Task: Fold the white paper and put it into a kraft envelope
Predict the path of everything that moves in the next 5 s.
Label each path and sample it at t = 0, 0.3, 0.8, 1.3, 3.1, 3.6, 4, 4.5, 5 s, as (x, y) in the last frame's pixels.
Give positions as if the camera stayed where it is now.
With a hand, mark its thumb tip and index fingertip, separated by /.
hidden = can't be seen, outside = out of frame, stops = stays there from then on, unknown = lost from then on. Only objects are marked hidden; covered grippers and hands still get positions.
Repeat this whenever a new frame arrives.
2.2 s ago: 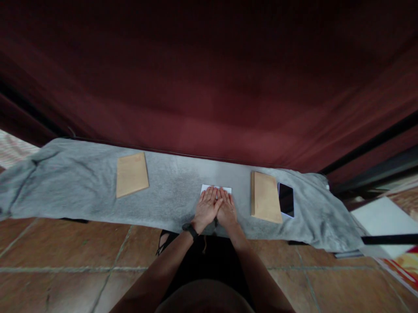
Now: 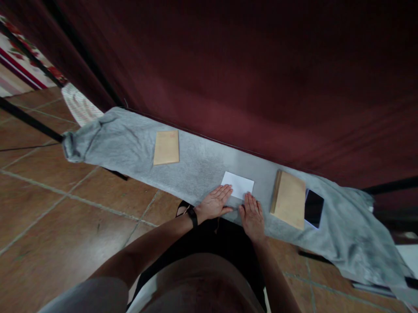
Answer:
left hand: (232, 211)/(232, 192) (227, 203)/(225, 187) (245, 193)/(244, 181) (233, 186)/(236, 175) (227, 182)/(224, 172) (233, 180)/(238, 174) (235, 199)/(243, 189) (227, 191)/(228, 178) (220, 187)/(219, 175)
right hand: (241, 208)/(246, 196) (242, 208)/(246, 195) (242, 206)/(246, 195) (237, 189)/(241, 180) (248, 192)/(247, 189) (245, 197)/(242, 201) (239, 196)/(240, 189) (235, 198)/(239, 187) (243, 201)/(246, 189)

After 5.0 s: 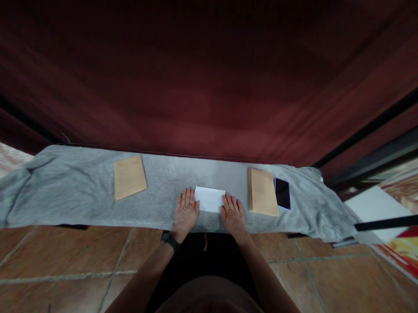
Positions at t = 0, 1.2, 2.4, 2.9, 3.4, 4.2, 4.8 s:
left hand: (197, 202)/(194, 191) (221, 214)/(227, 204) (212, 226)/(213, 208) (196, 206)/(195, 197) unknown
right hand: (223, 209)/(223, 197) (227, 219)/(221, 212) (220, 211)/(217, 202) (218, 210)/(217, 198) (213, 212)/(214, 199) (221, 199)/(220, 198) (218, 207)/(222, 197)

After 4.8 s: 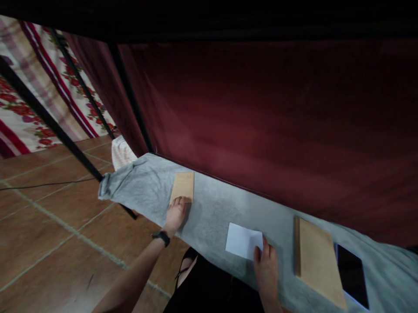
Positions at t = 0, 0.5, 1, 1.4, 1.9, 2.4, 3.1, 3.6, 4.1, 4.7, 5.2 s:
folded white paper: (245, 243) (250, 237) (250, 237) (250, 237) (250, 237) (250, 237) (246, 240) (259, 232) (246, 232) (248, 230) (249, 228)
kraft envelope: (183, 189) (191, 195) (220, 221) (227, 232) (232, 234) (232, 237) (207, 228) (205, 229) (203, 230) (204, 226) (208, 222)
left hand: (185, 207)/(189, 200) (191, 216)/(197, 213) (230, 253)/(235, 244) (226, 258)/(239, 226) (231, 256)/(245, 227) (231, 258)/(244, 231) (208, 241)/(215, 215) (205, 244)/(212, 216) (205, 245)/(211, 216) (208, 240)/(211, 212) (212, 234)/(217, 208)
right hand: (258, 249)/(263, 238) (257, 250)/(259, 237) (236, 244)/(230, 236) (247, 249)/(242, 239) (260, 251)/(256, 245) (247, 247)/(245, 245) (257, 247)/(265, 244) (269, 242)/(273, 246) (258, 241)/(260, 244) (259, 238)/(261, 240) unknown

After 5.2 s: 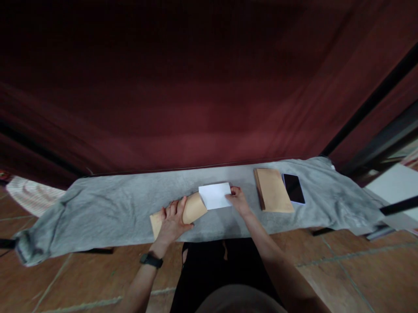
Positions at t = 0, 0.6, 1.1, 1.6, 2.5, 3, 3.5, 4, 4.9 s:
folded white paper: (218, 200) (218, 198) (219, 200) (219, 200) (215, 208) (217, 207) (218, 213) hidden hidden
kraft envelope: (178, 216) (180, 214) (183, 215) (183, 214) (191, 215) (193, 214) (195, 207) (209, 195) (205, 198)
left hand: (189, 223)/(184, 198) (190, 224)/(185, 198) (191, 226)/(186, 199) (192, 227)/(189, 198) (197, 228)/(200, 200) (200, 228)/(202, 201) (193, 228)/(188, 224) (204, 214)/(199, 203) (201, 223)/(203, 212)

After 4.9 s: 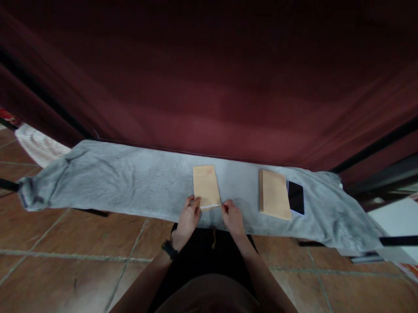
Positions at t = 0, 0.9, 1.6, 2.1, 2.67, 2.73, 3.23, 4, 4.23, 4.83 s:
kraft envelope: (206, 186) (205, 184) (203, 185) (203, 185) (203, 185) (203, 185) (204, 187) (216, 186) stops
left hand: (196, 209)/(201, 200) (213, 203)/(217, 198) (207, 197)/(212, 190) (213, 178)/(217, 171) (213, 202)/(215, 192) (211, 205)/(213, 194) (198, 207)/(195, 192) (221, 200)/(223, 195) (219, 194)/(220, 185) (224, 188)/(225, 179)
right hand: (221, 207)/(219, 208) (219, 210)/(215, 205) (216, 203)/(211, 200) (213, 203)/(211, 194) (215, 204)/(212, 195) (215, 204)/(212, 195) (215, 204)/(212, 201) (218, 205)/(211, 211) (226, 207)/(222, 205) (229, 213)/(224, 203)

